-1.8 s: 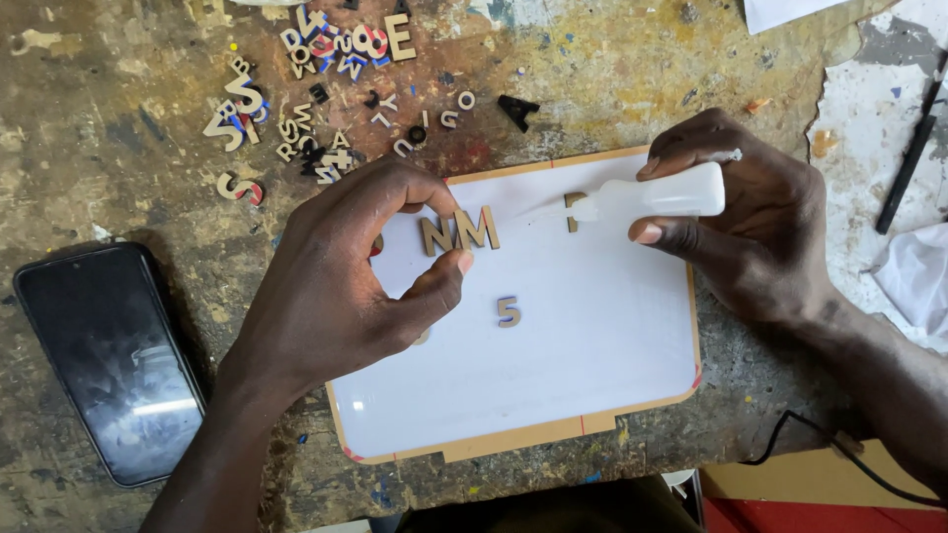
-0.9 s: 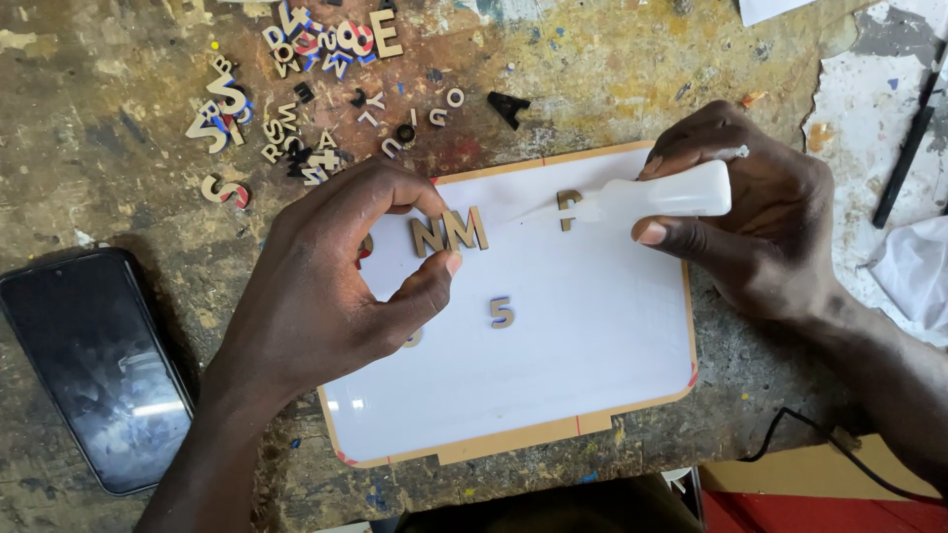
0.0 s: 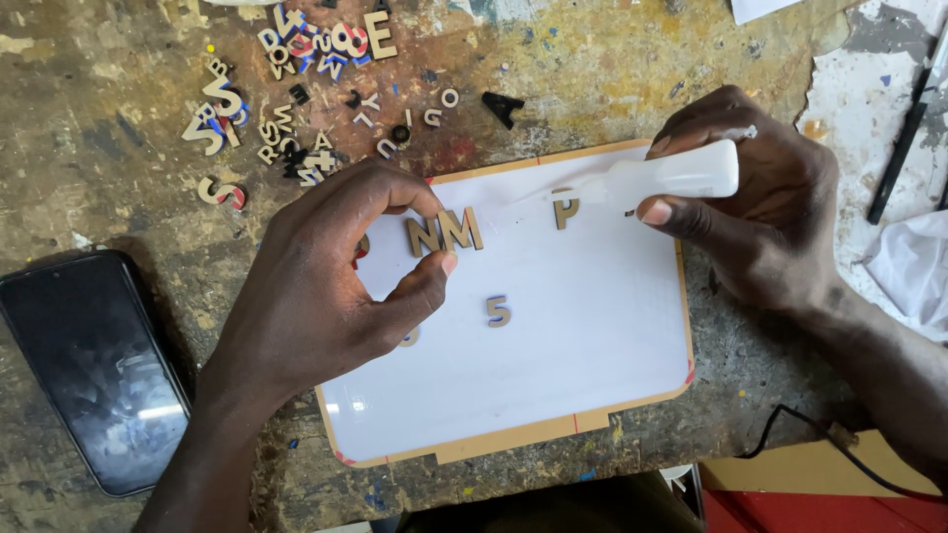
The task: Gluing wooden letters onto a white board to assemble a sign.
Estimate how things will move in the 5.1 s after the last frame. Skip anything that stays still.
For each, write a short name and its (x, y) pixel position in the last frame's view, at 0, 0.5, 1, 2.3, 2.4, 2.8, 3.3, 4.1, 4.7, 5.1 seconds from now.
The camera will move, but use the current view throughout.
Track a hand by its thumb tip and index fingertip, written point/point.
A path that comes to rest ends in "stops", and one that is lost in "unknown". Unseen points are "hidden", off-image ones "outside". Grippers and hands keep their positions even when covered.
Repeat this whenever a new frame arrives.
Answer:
white plastic glue bottle: (667, 176) (672, 182) (699, 162) (663, 72) stops
wooden letter M: (461, 230) (462, 232) (478, 236) (495, 215) stops
left hand: (438, 259)/(435, 226) (439, 264)/(435, 227) (462, 263)/(452, 228) (479, 244)/(467, 209) (475, 244)/(470, 209) (483, 244)/(468, 212) (472, 243)/(478, 206) (478, 250)/(480, 209) stops
right hand: (645, 207)/(660, 155) (651, 213)/(659, 163) (670, 196)/(683, 147) (537, 254)/(524, 190) (525, 245)/(509, 166) (524, 237)/(511, 188) (516, 237)/(513, 193) (514, 237)/(509, 198) (514, 241)/(511, 197) (522, 233)/(510, 193)

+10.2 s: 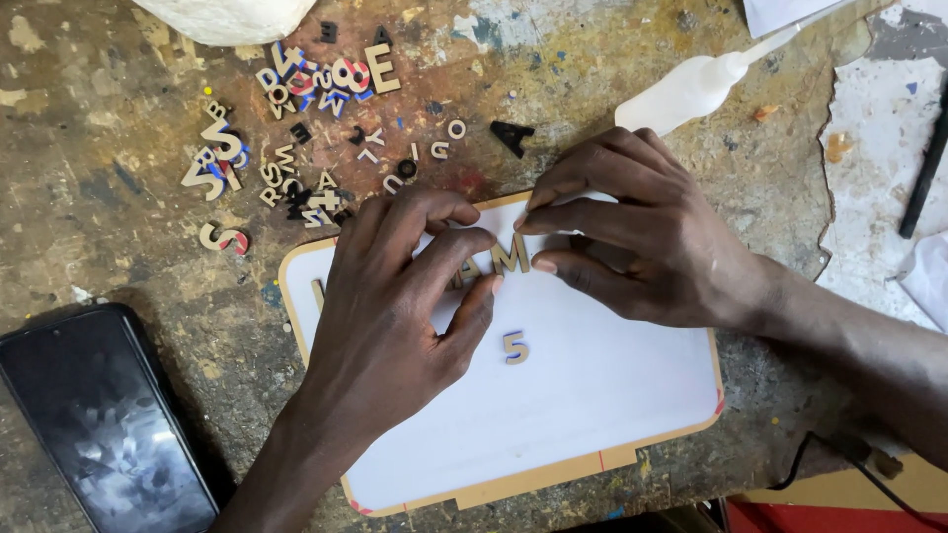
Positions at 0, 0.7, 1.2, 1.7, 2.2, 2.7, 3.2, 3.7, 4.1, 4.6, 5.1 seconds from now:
left hand: (489, 276)/(485, 254) (491, 273)/(490, 248) (492, 273)/(490, 244) (492, 274)/(490, 246) (489, 274)/(486, 252) (488, 277)/(485, 256) (493, 275)/(489, 250) (503, 268)/(492, 236) (502, 266)/(494, 243) (503, 259)/(499, 237) (505, 261)/(500, 237)
right hand: (537, 263)/(521, 228) (530, 259)/(526, 230) (529, 258)/(524, 231) (526, 260)/(525, 233) (523, 260)/(523, 233) (524, 259)/(525, 236) (527, 256)/(527, 232) (544, 255)/(537, 225) (542, 251)/(539, 224) (537, 251)/(541, 233) (541, 259)/(537, 219)

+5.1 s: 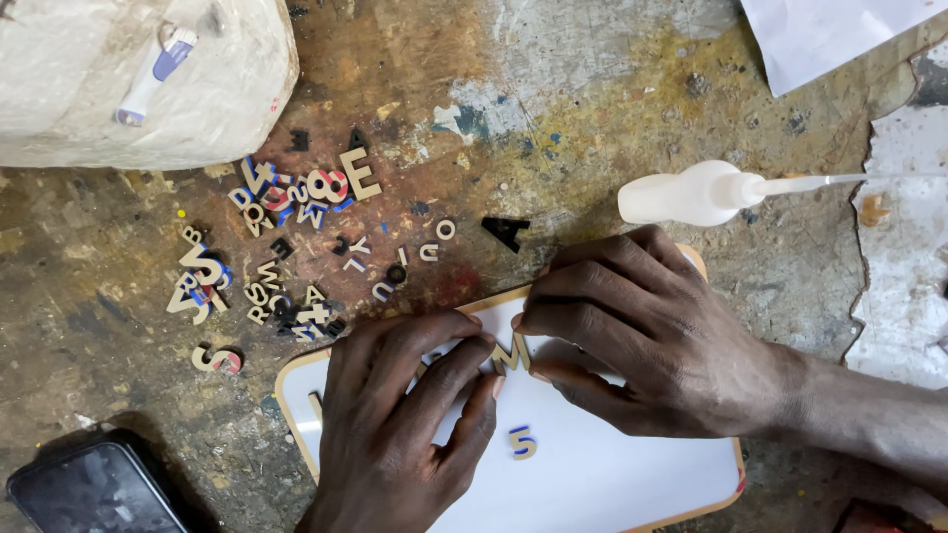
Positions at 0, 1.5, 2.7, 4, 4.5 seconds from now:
wooden letter M: (510, 354) (505, 358) (507, 430) (511, 376) (506, 362)
left hand: (494, 370)/(487, 345) (492, 381)/(483, 359) (345, 423)/(370, 429) (495, 405)/(476, 375) (498, 396)/(489, 383)
right hand: (532, 366)/(525, 323) (526, 363)/(524, 342) (622, 426)/(601, 420) (592, 424)/(542, 390) (584, 394)/(534, 374)

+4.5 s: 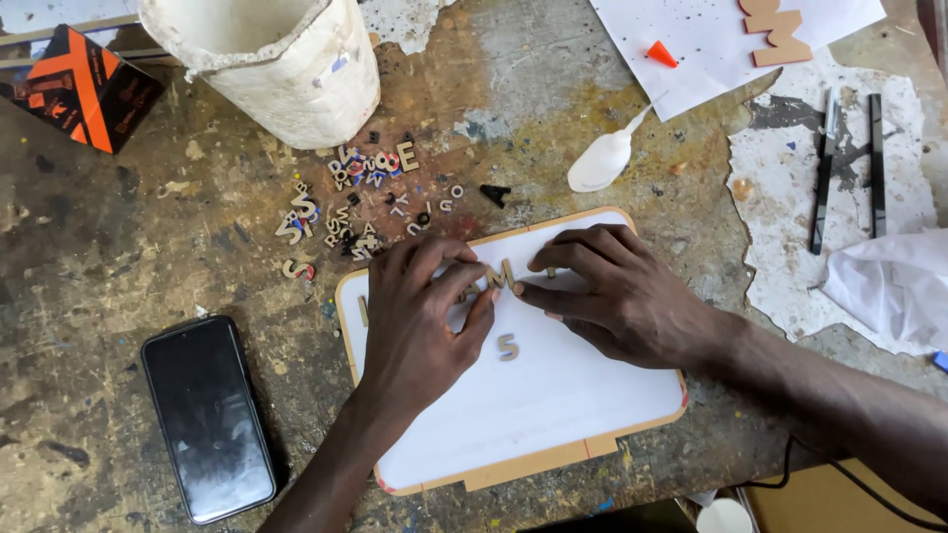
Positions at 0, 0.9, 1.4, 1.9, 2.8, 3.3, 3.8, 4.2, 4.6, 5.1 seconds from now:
left hand: (492, 290)/(486, 280) (490, 292)/(486, 286) (493, 291)/(485, 284) (493, 280)/(487, 281) (483, 283)/(482, 269) (414, 250)/(421, 240) (398, 254)/(406, 232) (268, 243)/(245, 204) (418, 247)/(427, 237) (474, 202)/(509, 187)
right hand: (557, 315)/(520, 294) (560, 313)/(518, 290) (557, 317)/(519, 291) (555, 319)/(518, 292) (580, 284)/(560, 275) (634, 214)/(627, 220) (688, 155)/(692, 151) (669, 171)/(673, 175) (612, 194)/(652, 132) (591, 201)/(607, 151)

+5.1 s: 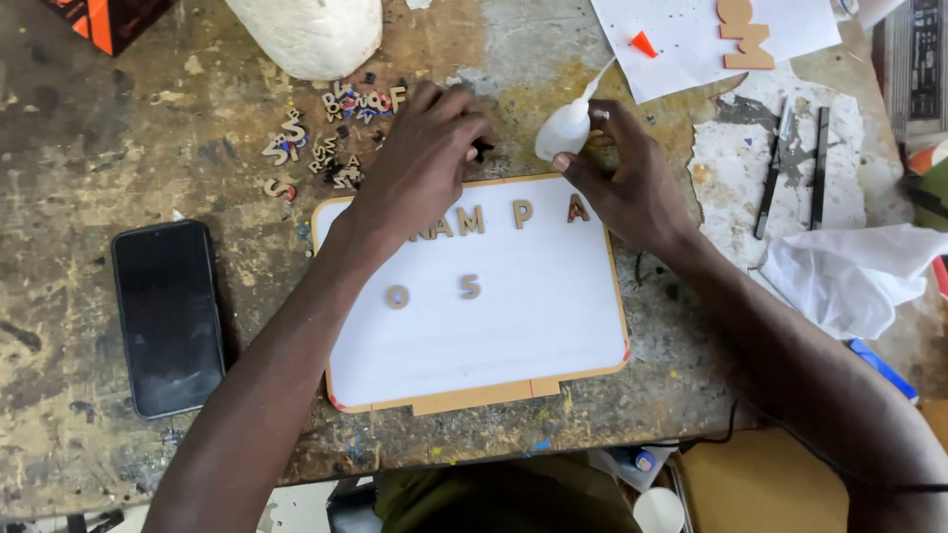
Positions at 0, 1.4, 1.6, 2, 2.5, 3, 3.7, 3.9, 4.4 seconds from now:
white plastic glue bottle: (564, 130) (487, 170) (487, 170) (502, 171) (492, 211) (493, 215) (491, 206) (491, 194) (489, 162)
wooden letter A with one black side: (481, 150) (396, 274) (384, 245) (397, 203) (428, 210) (380, 213) (383, 216) (382, 217) (315, 171)
left hand: (454, 152)/(489, 141) (373, 275)/(381, 282) (370, 240)/(372, 249) (390, 216)/(390, 223) (408, 237)/(413, 228) (362, 236)/(369, 203) (366, 228)/(374, 209) (375, 231)/(378, 206) (312, 196)/(301, 150)
right hand: (561, 160)/(580, 117) (485, 182)/(487, 171) (484, 182)/(486, 169) (465, 212)/(478, 170) (442, 233)/(450, 217) (447, 235)/(453, 211) (455, 233)/(467, 184) (460, 219)/(479, 175) (480, 180)/(495, 137)

